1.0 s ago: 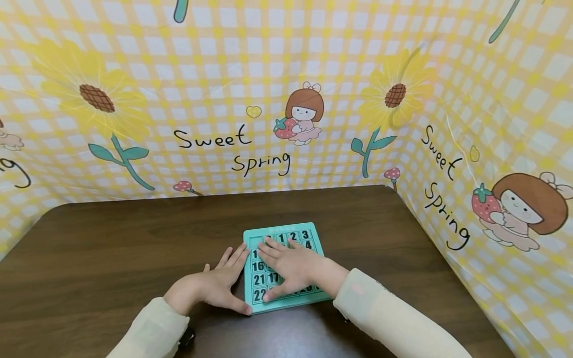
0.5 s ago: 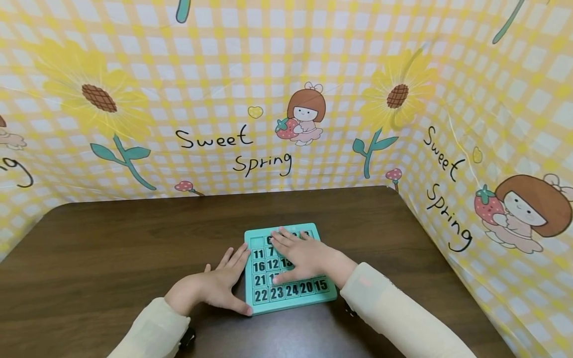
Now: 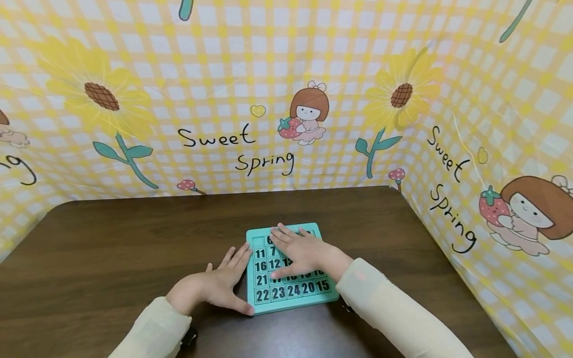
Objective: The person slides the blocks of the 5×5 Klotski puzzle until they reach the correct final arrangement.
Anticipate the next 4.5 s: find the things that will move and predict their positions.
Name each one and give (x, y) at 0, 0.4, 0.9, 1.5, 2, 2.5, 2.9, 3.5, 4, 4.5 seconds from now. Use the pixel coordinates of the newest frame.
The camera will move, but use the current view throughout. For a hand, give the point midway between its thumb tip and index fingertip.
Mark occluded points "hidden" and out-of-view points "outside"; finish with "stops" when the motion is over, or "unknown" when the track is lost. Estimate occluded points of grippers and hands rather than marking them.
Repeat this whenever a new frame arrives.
teal tile number 2: hidden hidden hidden hidden hidden hidden (296, 237) (289, 238) (284, 238) (284, 238)

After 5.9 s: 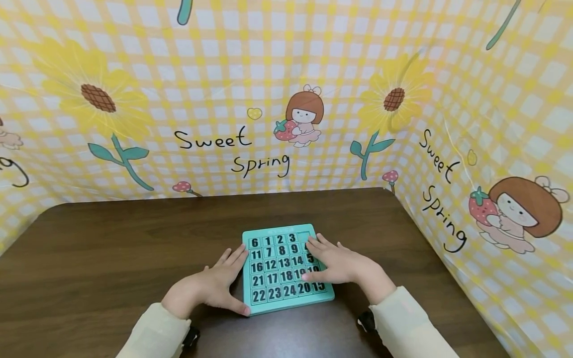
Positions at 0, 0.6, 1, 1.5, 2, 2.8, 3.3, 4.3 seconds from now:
teal tile number 5: (310, 259) (310, 259) (310, 259) (310, 259) (310, 258) (309, 251) stops

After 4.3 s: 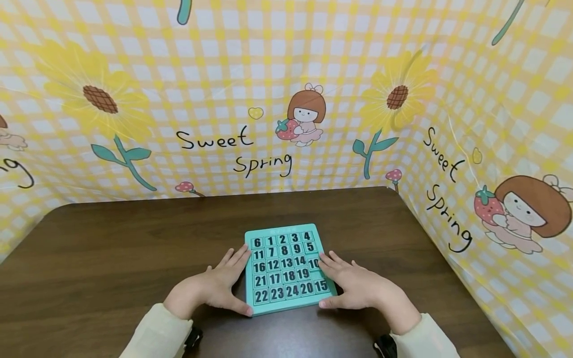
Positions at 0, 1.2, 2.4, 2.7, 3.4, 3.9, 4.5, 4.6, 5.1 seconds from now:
teal tile number 15: (321, 285) (321, 286) (316, 272) stops
teal tile number 20: (307, 287) (307, 287) (307, 287) (307, 287) (311, 288) (320, 286) hidden hidden hidden
right hand: (307, 278) (321, 302) (317, 296) (309, 303) (306, 311) (317, 308) unknown

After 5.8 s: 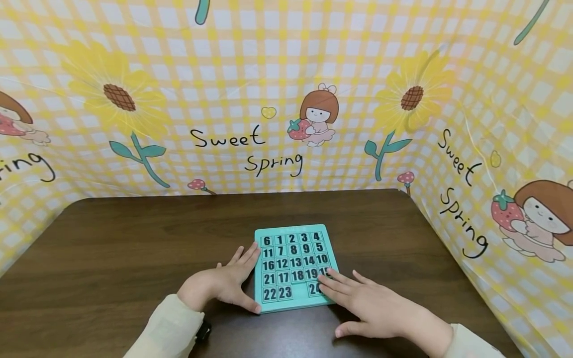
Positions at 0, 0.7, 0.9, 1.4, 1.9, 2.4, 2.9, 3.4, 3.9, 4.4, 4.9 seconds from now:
teal tile number 23: (285, 292) (284, 293) (287, 292) (299, 292) hidden hidden hidden hidden hidden hidden hidden
teal tile number 22: (269, 294) (269, 294) (269, 294) (269, 294) (269, 294) (270, 294) (278, 293) (285, 292) stops
teal tile number 21: (269, 279) (269, 279) (269, 279) (269, 279) (269, 279) (269, 279) (269, 279) (269, 279) (270, 285) (270, 289) (270, 294)
right hand: (314, 307) (281, 312) (285, 312) (297, 312) (289, 313) (270, 316) unknown

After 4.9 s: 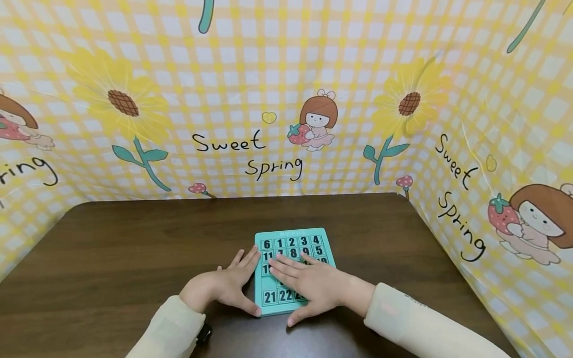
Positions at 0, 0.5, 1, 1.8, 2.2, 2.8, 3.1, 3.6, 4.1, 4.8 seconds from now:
teal tile number 16: (268, 268) (268, 274) (269, 280) stops
teal tile number 11: (268, 257) (268, 257) (268, 257) (268, 257) (267, 256) (269, 267) stops

